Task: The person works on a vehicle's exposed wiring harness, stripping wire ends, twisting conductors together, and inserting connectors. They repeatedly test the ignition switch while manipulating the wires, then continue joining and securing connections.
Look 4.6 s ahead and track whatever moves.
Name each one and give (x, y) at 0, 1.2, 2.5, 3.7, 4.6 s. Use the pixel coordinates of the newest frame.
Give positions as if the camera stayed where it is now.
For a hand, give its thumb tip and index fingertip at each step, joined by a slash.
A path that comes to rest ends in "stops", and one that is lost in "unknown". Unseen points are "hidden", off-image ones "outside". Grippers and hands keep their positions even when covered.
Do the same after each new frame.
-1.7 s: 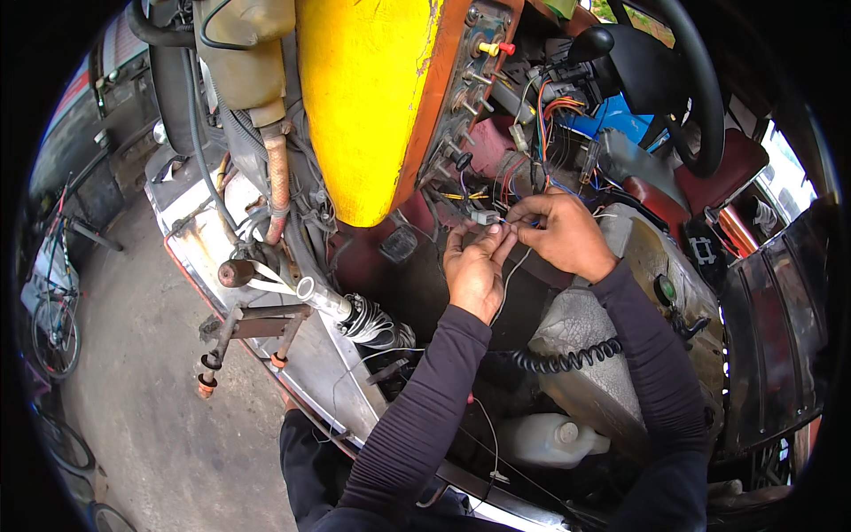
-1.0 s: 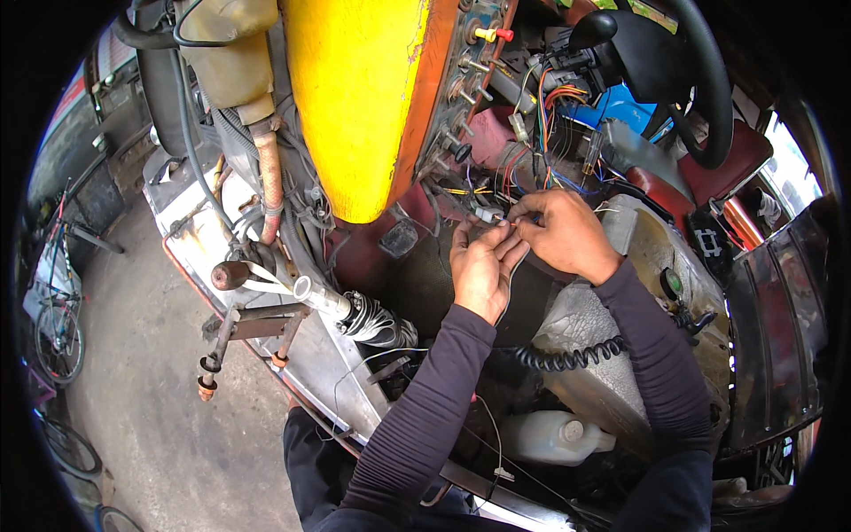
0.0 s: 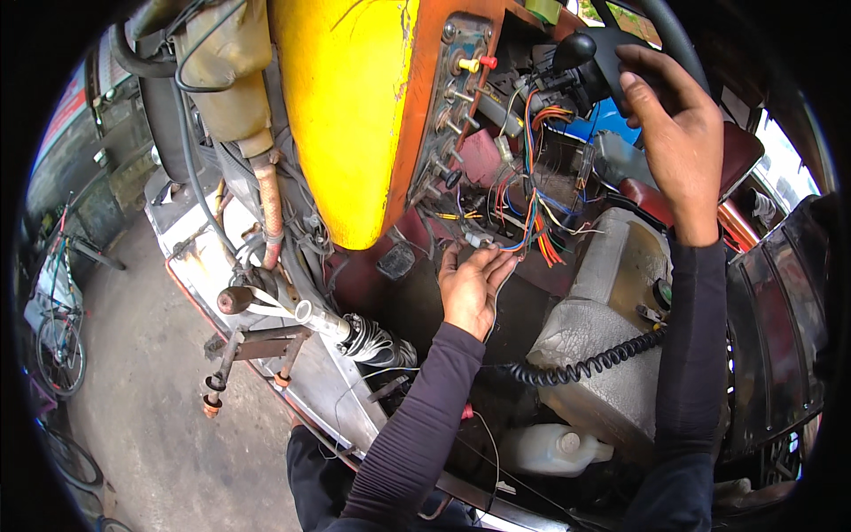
right hand: (622, 80)/(617, 59) (573, 61)/(578, 29) (562, 56)/(580, 30) (573, 48)/(591, 24) (578, 54)/(595, 32)

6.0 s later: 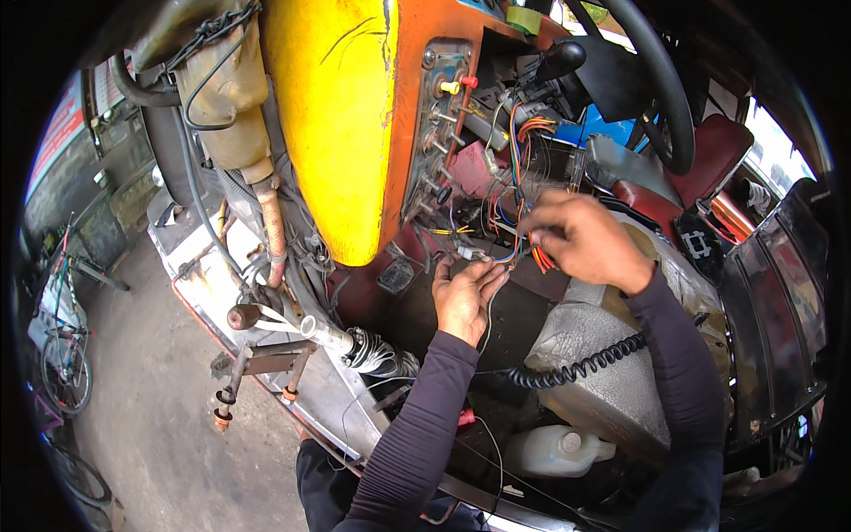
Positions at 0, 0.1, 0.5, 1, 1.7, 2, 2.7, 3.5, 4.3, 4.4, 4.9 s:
multicolored wiring harness: (519, 206) (524, 204) (522, 197) (526, 215) (527, 216) (529, 216) (535, 214) (535, 210) (521, 216) (524, 210) (528, 215)
thin grey jumper wire: (488, 329) (491, 329) (494, 325) (489, 326) (488, 325) (489, 325) (503, 316) (501, 313) (489, 321) stops
right hand: (546, 227)/(534, 217) (536, 260)/(518, 247) (529, 254)/(523, 244) (557, 168)/(561, 160) (597, 111)/(610, 69) (562, 109)/(578, 57) (567, 83)/(579, 51) (571, 76)/(568, 41) (547, 73)/(546, 40) (547, 72)/(549, 41) (555, 74)/(557, 39)

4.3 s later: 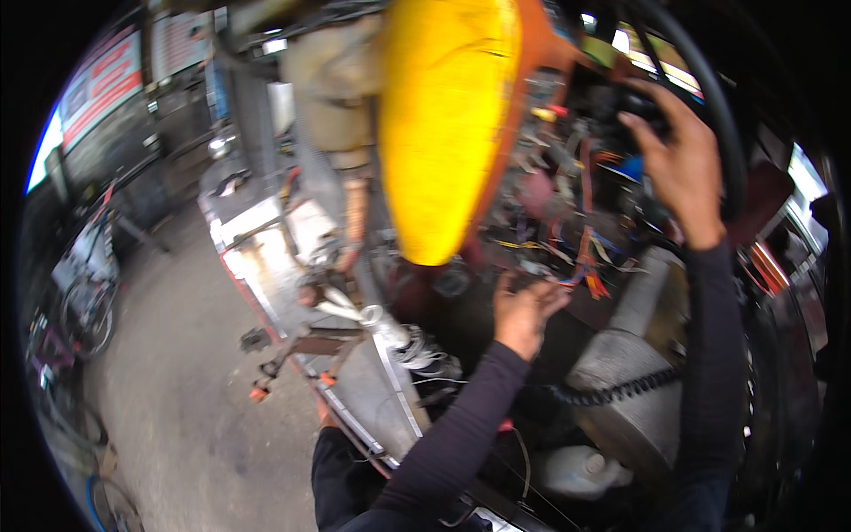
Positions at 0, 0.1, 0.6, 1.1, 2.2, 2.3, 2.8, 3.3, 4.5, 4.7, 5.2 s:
multicolored wiring harness: (585, 243) (588, 238) (592, 243) (593, 244) (592, 242) (591, 241) (593, 240) (596, 241) (588, 237) (589, 236) (586, 225)
black switch stalk with rounded end: (634, 104) (631, 103) (636, 109) (638, 108) (639, 105) (637, 104) (640, 110) (652, 97) (637, 105) stops
right hand: (630, 116)/(632, 85) (631, 116)/(635, 86) (638, 118)/(642, 86) (638, 118)/(642, 85) (629, 111)/(652, 92) (623, 111)/(649, 92) (640, 120)/(654, 96) (655, 110)/(670, 90) (601, 284)/(599, 267) (598, 287)/(594, 271) (580, 255)/(578, 247)

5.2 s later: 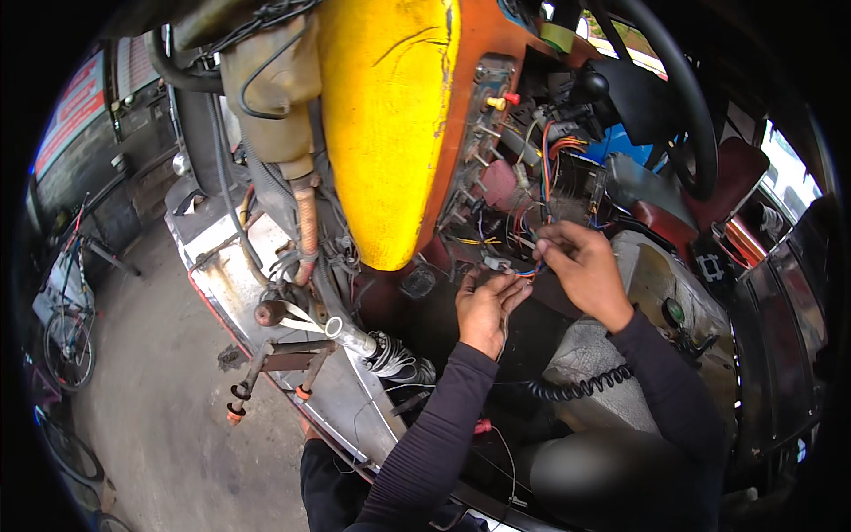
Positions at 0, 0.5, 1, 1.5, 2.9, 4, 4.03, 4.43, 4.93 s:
multicolored wiring harness: (545, 215) (556, 218) (554, 214) (545, 210) (551, 219) (555, 234) stops
thin grey jumper wire: (505, 338) (513, 344) (514, 346) (510, 343) (524, 341) (532, 325) (532, 324) (528, 329) (526, 330)
left hand: (507, 275)/(494, 264) (520, 279)/(500, 262) (523, 279)/(502, 263) (518, 278)/(494, 260) stops
right hand: (541, 247)/(538, 239) (541, 264)/(543, 255) (534, 264)/(534, 256) (528, 263)/(529, 254) (534, 268)/(537, 261) (642, 127)/(646, 102) (642, 121)/(649, 92) (593, 103)/(605, 73) (593, 96)/(602, 67)

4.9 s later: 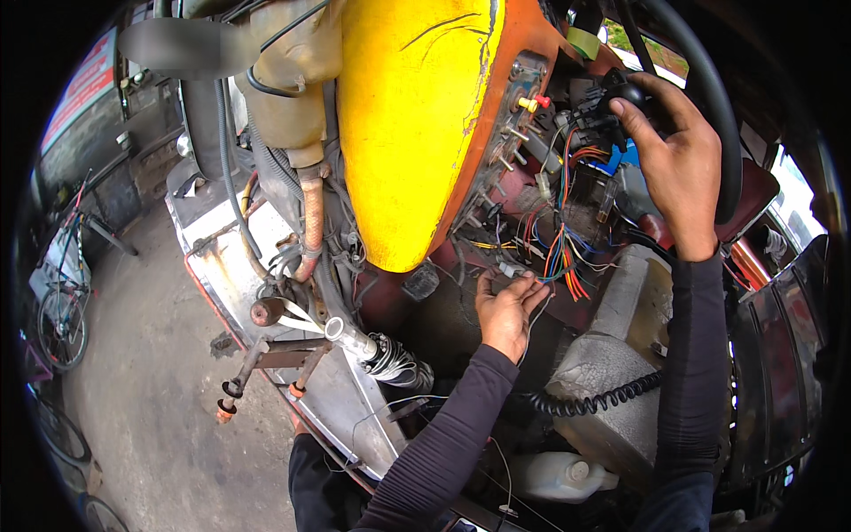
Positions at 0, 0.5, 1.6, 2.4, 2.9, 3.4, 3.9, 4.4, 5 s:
right hand: (621, 104)/(632, 76) (623, 114)/(626, 70) (634, 116)/(637, 80) (621, 114)/(627, 72) (622, 109)/(624, 72) (632, 112)/(637, 80) (631, 107)/(642, 79) (633, 109)/(643, 75) (637, 105)/(657, 85)

